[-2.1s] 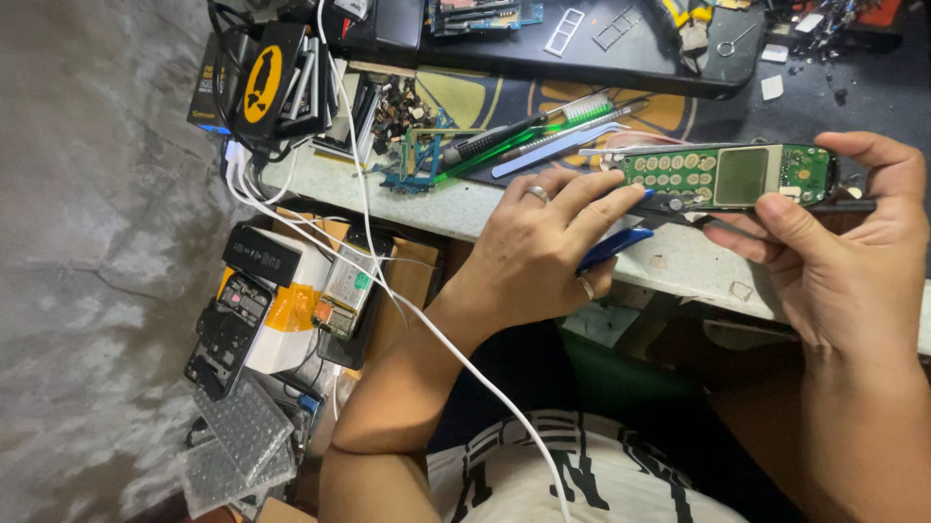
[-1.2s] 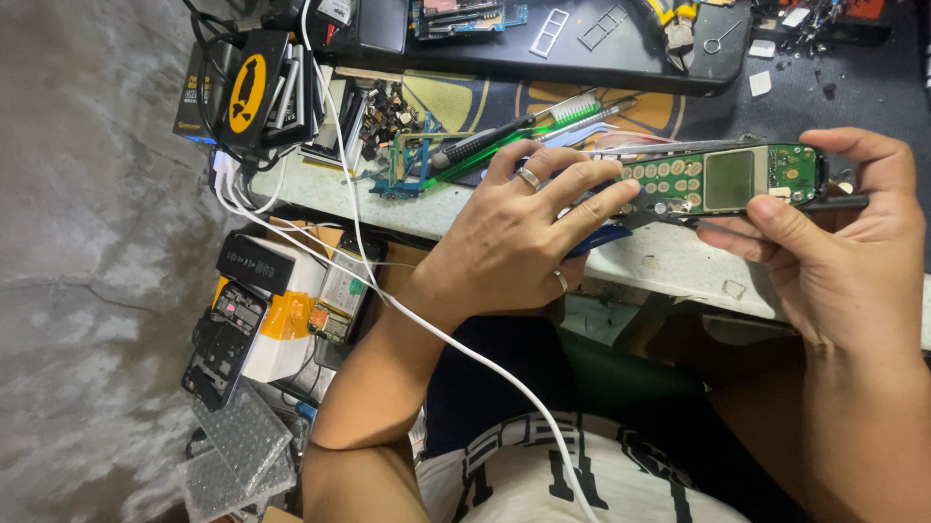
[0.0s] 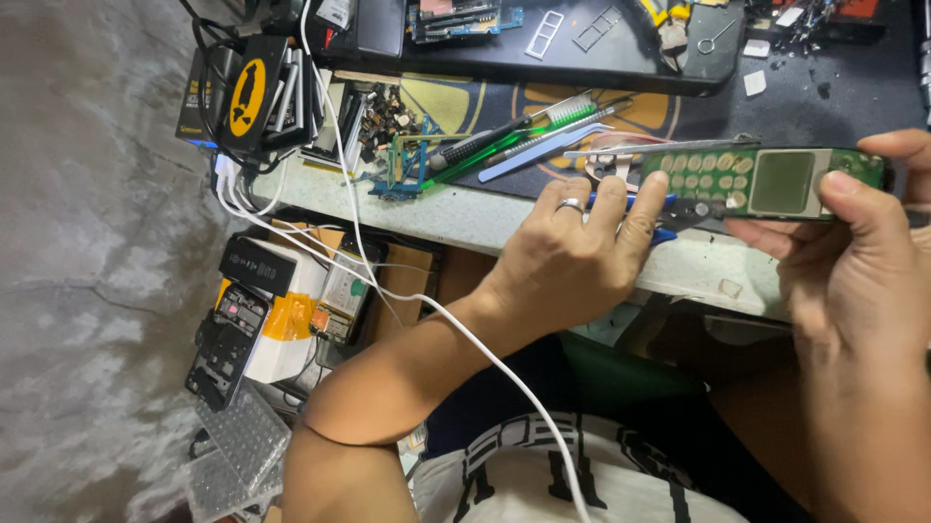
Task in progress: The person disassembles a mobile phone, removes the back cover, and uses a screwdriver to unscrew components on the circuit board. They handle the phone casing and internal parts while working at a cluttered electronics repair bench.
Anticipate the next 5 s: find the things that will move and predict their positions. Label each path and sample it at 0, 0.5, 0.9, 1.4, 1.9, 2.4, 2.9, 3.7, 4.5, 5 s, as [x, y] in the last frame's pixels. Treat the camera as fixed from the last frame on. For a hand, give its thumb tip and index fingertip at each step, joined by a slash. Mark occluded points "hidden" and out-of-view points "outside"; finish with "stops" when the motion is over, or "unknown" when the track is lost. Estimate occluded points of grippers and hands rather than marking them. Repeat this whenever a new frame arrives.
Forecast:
mobile phone with exposed green circuit board: [759, 183] [782, 147] [812, 227] [813, 205] [804, 191] [857, 182] [854, 194] [750, 148] [744, 210] [725, 220]
blue-handled cutters: [663, 215] [677, 194] [700, 211] [694, 217] [692, 204] [667, 192] [693, 205] [633, 145] [653, 219] [642, 235]
left hand: [635, 231]/[654, 168] [664, 217]/[669, 143] [657, 203]/[687, 138] [686, 248]/[666, 187] [694, 236]/[689, 204] [668, 225]/[659, 181] [667, 248]/[681, 132] [634, 187]/[626, 93] [641, 230]/[654, 178] [624, 234]/[650, 194]
right hand: [828, 185]/[864, 156] [846, 194]/[883, 172] [771, 242]/[729, 188] [899, 180]/[747, 199] [883, 158]/[735, 178] [835, 185]/[807, 170] [810, 194]/[827, 150] [721, 172]/[767, 126] [712, 251]/[821, 82] [719, 263]/[775, 123]

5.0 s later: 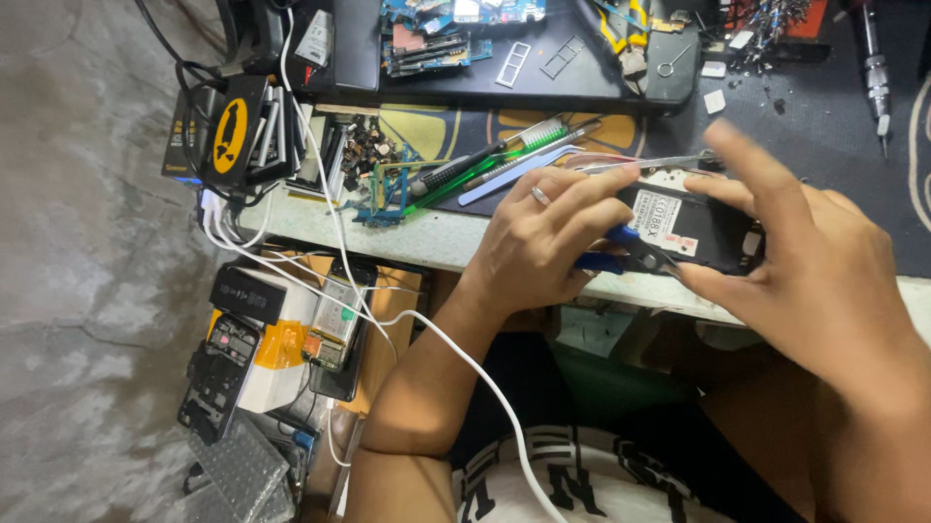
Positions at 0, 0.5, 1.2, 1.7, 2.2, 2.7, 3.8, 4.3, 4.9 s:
mobile phone with exposed green circuit board: [691, 230] [744, 175] [750, 169] [742, 173] [743, 163] [696, 231] [816, 171] [869, 161] [918, 151]
blue-handled cutters: [614, 247] [597, 198] [635, 210] [646, 211] [657, 212] [579, 190] [645, 193] [604, 185] [654, 174]
left hand: [599, 247]/[617, 208] [630, 225]/[597, 156] [636, 242]/[634, 197] [646, 240]/[639, 188] [651, 227]/[652, 195] [613, 215]/[594, 170] [694, 215]/[663, 170] [590, 201]/[605, 153] [663, 219]/[657, 148]
right hand: [690, 271]/[728, 137] [805, 144]/[730, 171] [804, 151]/[736, 182] [786, 169]/[730, 193] [757, 184]/[733, 194] [719, 229]/[716, 212] [883, 180]/[787, 165] unknown

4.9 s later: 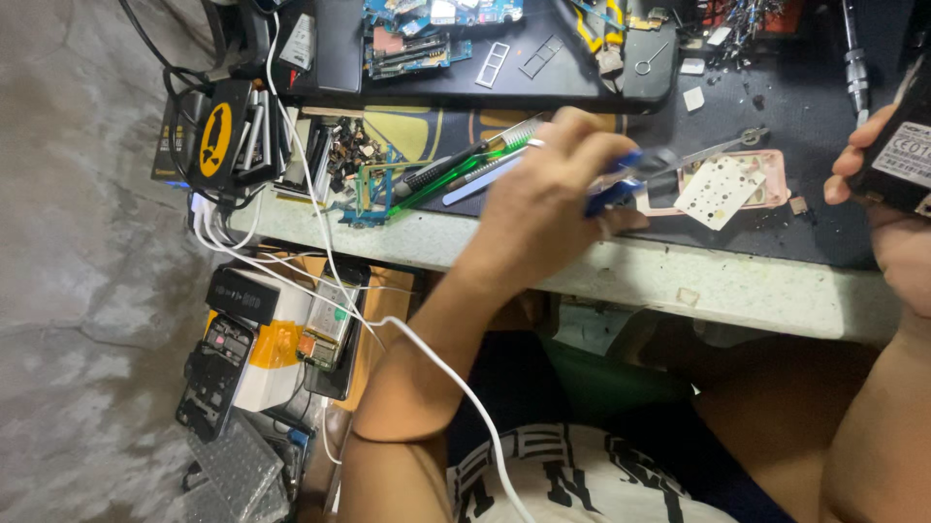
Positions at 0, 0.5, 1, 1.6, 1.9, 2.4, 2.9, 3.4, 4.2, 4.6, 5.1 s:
mobile phone with exposed green circuit board: [902, 148] [910, 151] [927, 163] outside outside outside [902, 116] [836, 145] [747, 183] [737, 192] [736, 168]
blue-handled cutters: [621, 177] [542, 203] [552, 189] [526, 188] stops
long metal tweezers: [698, 154] [698, 154] [698, 154] [713, 159] [747, 154] [732, 174] [630, 192] [521, 234] hidden hidden [658, 335]
left hand: [636, 221]/[626, 151] [569, 236]/[548, 181] [576, 219]/[556, 192] [678, 167]/[673, 166] [695, 169]/[694, 165] [680, 189]/[680, 188] [606, 211]/[604, 190] [516, 228]/[513, 224] [524, 210]/[521, 179] [523, 217]/[526, 181] [669, 282]/[656, 228]
right hand: [919, 159]/[877, 176] [930, 150]/[886, 163] [927, 153]/[899, 160] [858, 143]/[859, 130] [845, 155]/[888, 105] [800, 176]/[840, 149] [790, 178]/[799, 162] [781, 163]/[776, 164] [734, 229]/[714, 206] [801, 169]/[700, 201] [741, 209]/[680, 169]

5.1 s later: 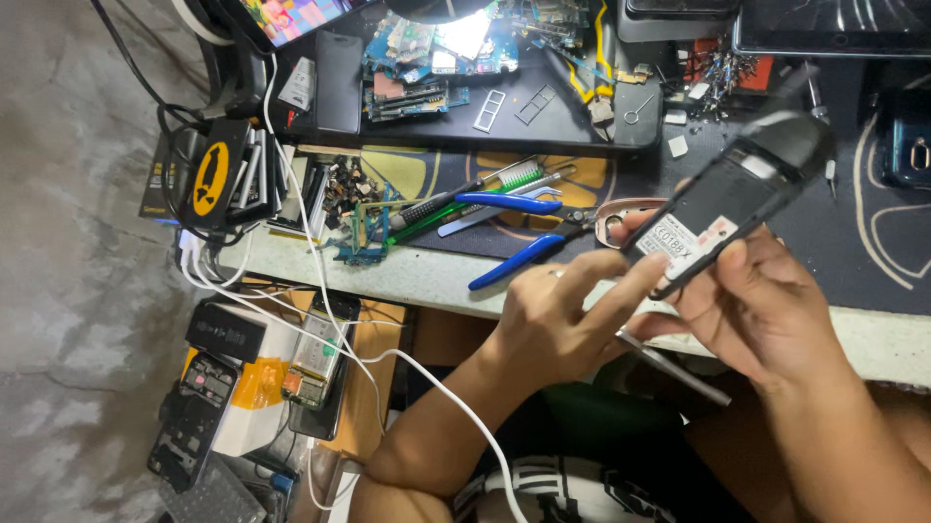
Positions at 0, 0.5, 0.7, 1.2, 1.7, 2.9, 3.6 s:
mobile phone with exposed green circuit board: [727, 203] [741, 215] [734, 211] [727, 215] [724, 214] [668, 264] [718, 237]
long metal tweezers: [669, 366] [663, 314] [657, 313] [655, 314] [654, 318] [580, 271] [570, 220]
left hand: [667, 310]/[656, 260] [626, 255]/[651, 225] [621, 258]/[643, 226] [625, 263]/[644, 229] [625, 267]/[643, 233] [557, 263]/[588, 235] [608, 238]/[623, 217]
right hand: [733, 242]/[673, 202] [755, 252]/[788, 170] [753, 253]/[786, 168] [755, 253]/[783, 173] [749, 250]/[778, 171] [721, 281]/[702, 212] [716, 269]/[806, 166]

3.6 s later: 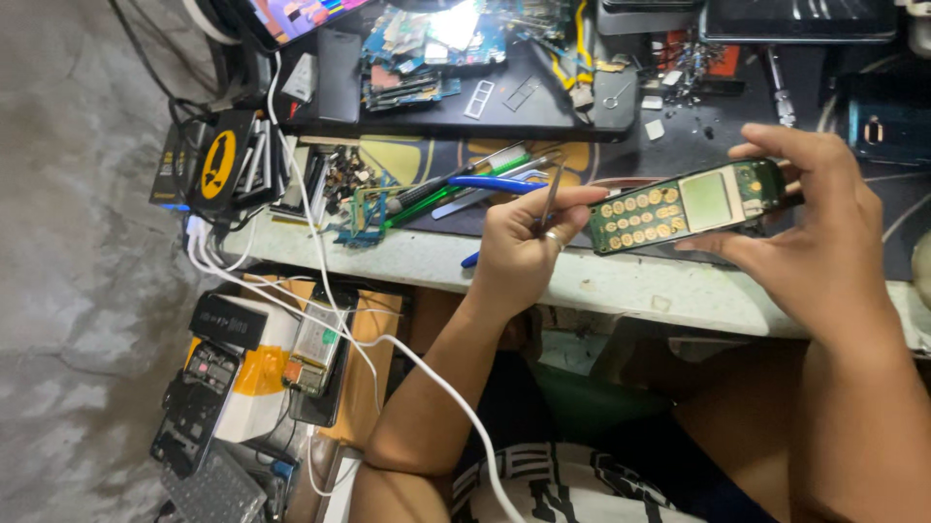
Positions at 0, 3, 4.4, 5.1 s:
mobile phone with exposed green circuit board: [687, 206] hidden [639, 251] [630, 245]
long metal tweezers: [551, 196] [451, 168] [443, 161] [443, 161]
precision screwdriver: [781, 96] hidden [536, 181] [582, 175]
left hand: [587, 213]/[600, 192] [404, 194]/[421, 181] [519, 189]/[492, 150] [579, 175]/[564, 138]

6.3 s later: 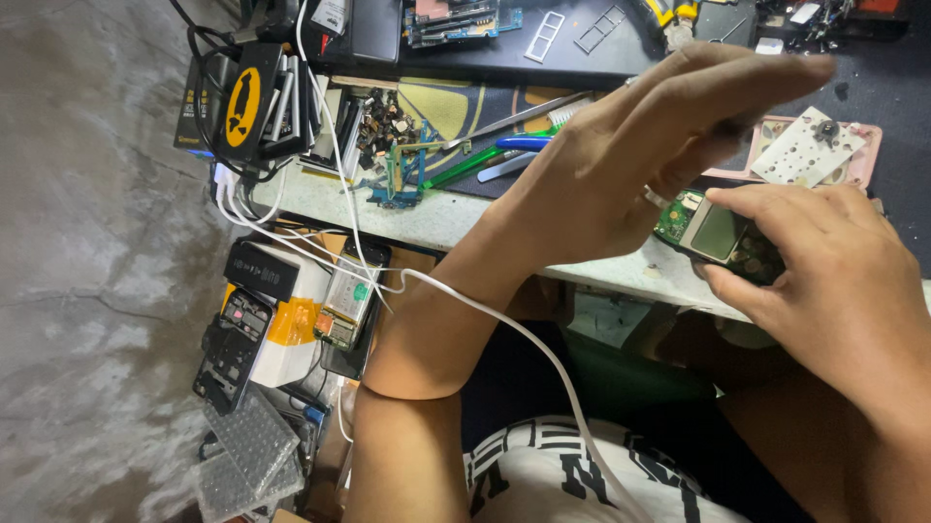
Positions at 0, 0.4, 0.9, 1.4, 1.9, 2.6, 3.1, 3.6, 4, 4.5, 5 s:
mobile phone with exposed green circuit board: [723, 235] [725, 238] [727, 242] [723, 239] [722, 244] [731, 248] [723, 235] [703, 245] [705, 241] [714, 247] [714, 247]
precision screwdriver: [727, 131] [752, 152] [748, 130] [745, 144] [717, 160] [725, 138] [732, 120] [729, 121] [716, 137] [737, 140] [726, 137]
left hand: [716, 159]/[762, 95] [713, 154]/[794, 88] [723, 151]/[777, 81] [738, 165]/[790, 92] [747, 166]/[802, 87] [770, 177]/[823, 100] [770, 143]/[803, 48] [747, 142]/[787, 56] [736, 166]/[764, 85] [736, 175]/[799, 85] [744, 166]/[772, 76]
right hand: [714, 267]/[718, 196] [711, 267]/[718, 192] [710, 270]/[730, 201] [709, 269]/[727, 201] [707, 270]/[731, 206] [708, 273]/[730, 206] [704, 267]/[729, 198] [685, 201]/[694, 189] [694, 204]/[703, 190] [717, 206]/[703, 191] [704, 210]/[709, 188]

